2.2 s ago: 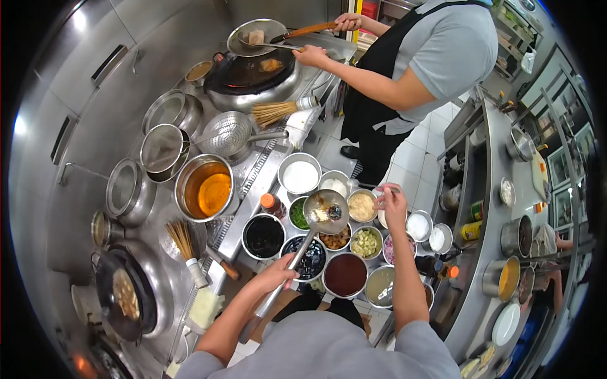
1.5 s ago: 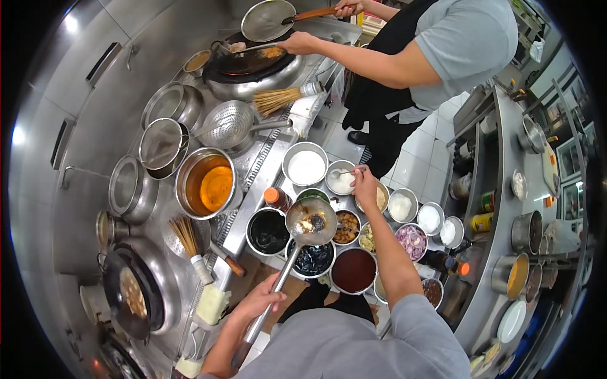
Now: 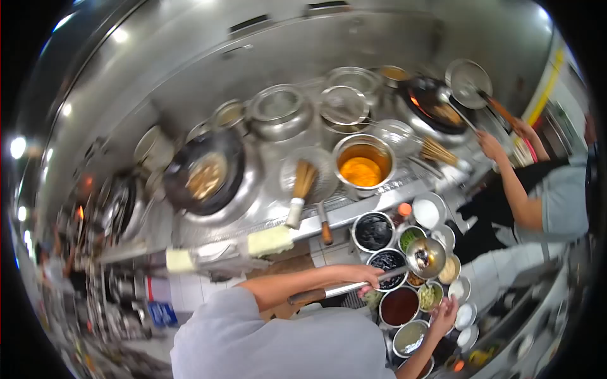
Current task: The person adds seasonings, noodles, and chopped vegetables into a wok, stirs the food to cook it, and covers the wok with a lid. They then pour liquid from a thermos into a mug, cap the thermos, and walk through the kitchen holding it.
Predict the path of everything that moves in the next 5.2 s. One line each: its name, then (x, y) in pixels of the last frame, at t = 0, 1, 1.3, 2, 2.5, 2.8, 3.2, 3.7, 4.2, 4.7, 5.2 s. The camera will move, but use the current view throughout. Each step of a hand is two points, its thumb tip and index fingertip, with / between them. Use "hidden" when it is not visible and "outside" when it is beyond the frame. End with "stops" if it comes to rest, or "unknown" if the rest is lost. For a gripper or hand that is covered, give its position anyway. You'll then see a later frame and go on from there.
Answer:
long steel ladle with wooden grip: (376, 280) (212, 178) (196, 190) (194, 199) (184, 182) (221, 180) (238, 234) (240, 242) stops
left hand: (377, 283)/(386, 279) (203, 271)/(206, 263) (181, 251)/(177, 239) (187, 223)/(179, 207) (176, 229)/(168, 214) (179, 224)/(173, 211) (178, 227)/(174, 212) (266, 351)/(283, 346) outside outside outside
right hand: (444, 300)/(452, 292) (222, 214)/(230, 198) (199, 207)/(203, 200) (190, 212)/(195, 212) (185, 208)/(196, 191) (215, 225)/(226, 205) (230, 275)/(235, 268) (286, 324)/(291, 313) outside outside outside

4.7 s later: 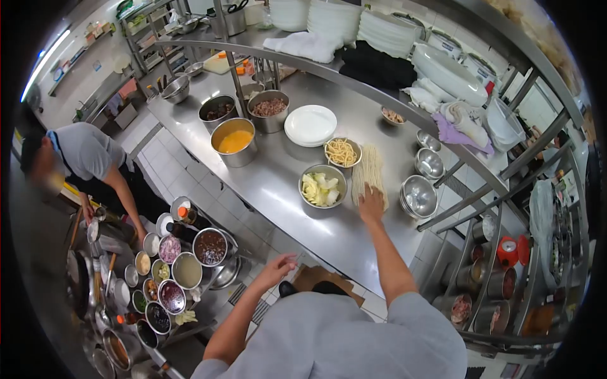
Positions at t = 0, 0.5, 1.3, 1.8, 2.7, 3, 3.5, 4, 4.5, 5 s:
bundle of thin white noodles: (369, 176) (366, 211) (299, 306) hidden outside stops
steel bowl for chopped cabbage: (322, 187) (322, 187) (322, 187) (322, 187) (322, 187) (318, 189) (316, 188) (253, 315) outside outside
steel bowl for thick yellow noodles: (342, 153) (342, 153) (342, 153) (342, 153) (342, 153) (342, 153) (347, 158) (303, 209) outside hidden
left hand: (293, 264)/(295, 253) (312, 262)/(312, 263) (272, 331)/(267, 320) unknown
right hand: (361, 195)/(370, 182) (365, 226)/(367, 212) (313, 280)/(301, 272) outside (259, 357)/(245, 349) (338, 192)/(342, 179) (360, 160)/(362, 162) (323, 193)/(327, 192) outside unknown

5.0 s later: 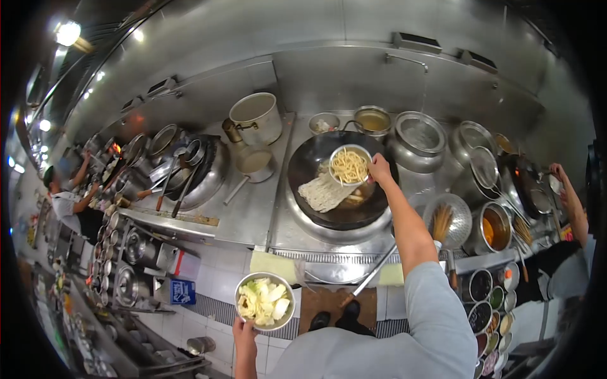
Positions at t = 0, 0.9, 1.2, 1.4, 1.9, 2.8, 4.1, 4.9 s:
steel bowl for chopped cabbage: (265, 301) (297, 193) (334, 155) (330, 134) (335, 150) (466, 289) (466, 317) hidden
steel bowl for thick yellow noodles: (350, 165) (371, 149) (373, 158) (379, 159) (369, 169) (449, 358) outside hidden
left hand: (252, 318)/(252, 312) (278, 202)/(278, 204) (317, 158)/(319, 154) (314, 140)/(314, 136) (318, 150)/(321, 148) (447, 289)/(444, 288) (455, 310)/(457, 306) unknown
right hand: (368, 161)/(373, 161) (382, 146)/(383, 139) (389, 150)/(394, 145) (388, 151)/(394, 145) (385, 159)/(390, 154) (463, 371)/(467, 369) outside unknown

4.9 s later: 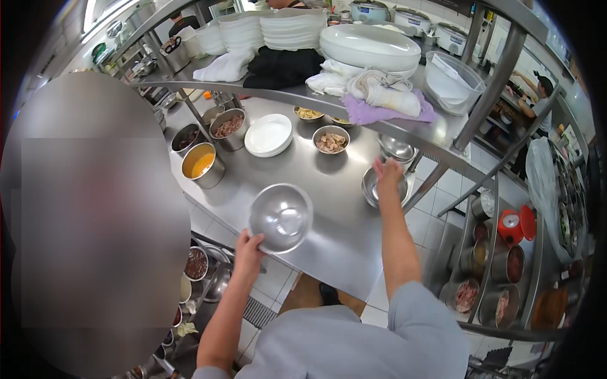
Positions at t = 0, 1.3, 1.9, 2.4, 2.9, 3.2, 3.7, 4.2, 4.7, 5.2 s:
steel bowl for chopped cabbage: (281, 218) hidden hidden hidden hidden hidden (381, 195) stops
left hand: (262, 233)/(261, 228) (283, 365)/(281, 364) outside outside outside outside outside outside outside outside
right hand: (390, 158)/(392, 158) (256, 294)/(241, 293) (294, 324)/(291, 320) (250, 363)/(247, 362) outside outside (285, 361)/(284, 356) (329, 337)/(326, 335) (307, 316)/(306, 316) (268, 354)/(267, 353)

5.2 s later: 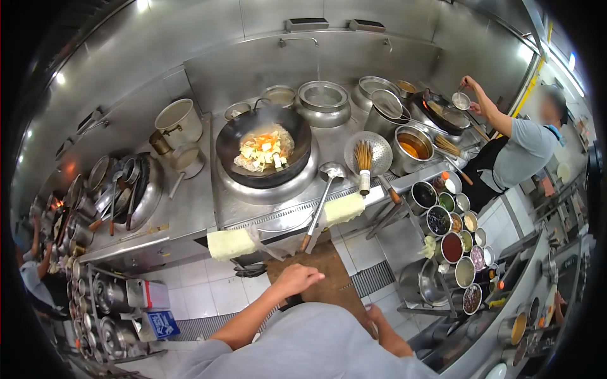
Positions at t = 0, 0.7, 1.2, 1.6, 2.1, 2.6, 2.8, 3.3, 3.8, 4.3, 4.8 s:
handful of chopped green scallions: hidden hidden hidden hidden hidden hidden hidden hidden (441, 207) (373, 132) (249, 156)
left hand: (319, 278)/(321, 270) (293, 251)/(293, 248) (308, 228)/(307, 224) (316, 245)/(319, 239) (358, 260)/(364, 251) (392, 265)/(394, 249) (386, 272)/(383, 258) (391, 270)/(387, 260) (388, 263)/(386, 253) (349, 242)/(351, 231) (258, 258)/(253, 246)
right hand: (364, 309)/(364, 306) (311, 229)/(307, 234) (307, 226)/(305, 233) (330, 253)/(333, 249) (441, 284)/(442, 280) (449, 202)/(450, 200) (439, 202)/(441, 200) (436, 204)/(437, 200) (451, 195)/(451, 196) (381, 124)/(380, 124) (280, 127)/(277, 115)

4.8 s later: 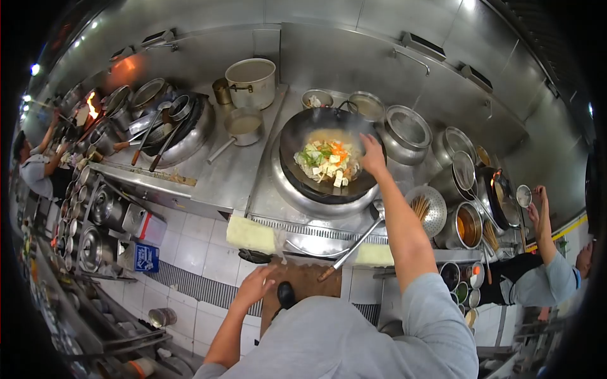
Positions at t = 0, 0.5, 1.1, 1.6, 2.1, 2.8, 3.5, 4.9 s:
long dark tongs: hidden hidden hidden outside outside outside (486, 295) (353, 143)
left hand: (275, 279)/(277, 264) (288, 291)/(292, 286) (340, 306)/(342, 300) (373, 351)/(373, 346) (367, 350)/(365, 344) (314, 348)/(314, 342) (259, 334)/(259, 330) (281, 275)/(282, 263)
right hand: (361, 151)/(364, 136) (365, 335)/(370, 327) outside outside outside outside (471, 313)/(479, 305) (359, 149)/(366, 150)

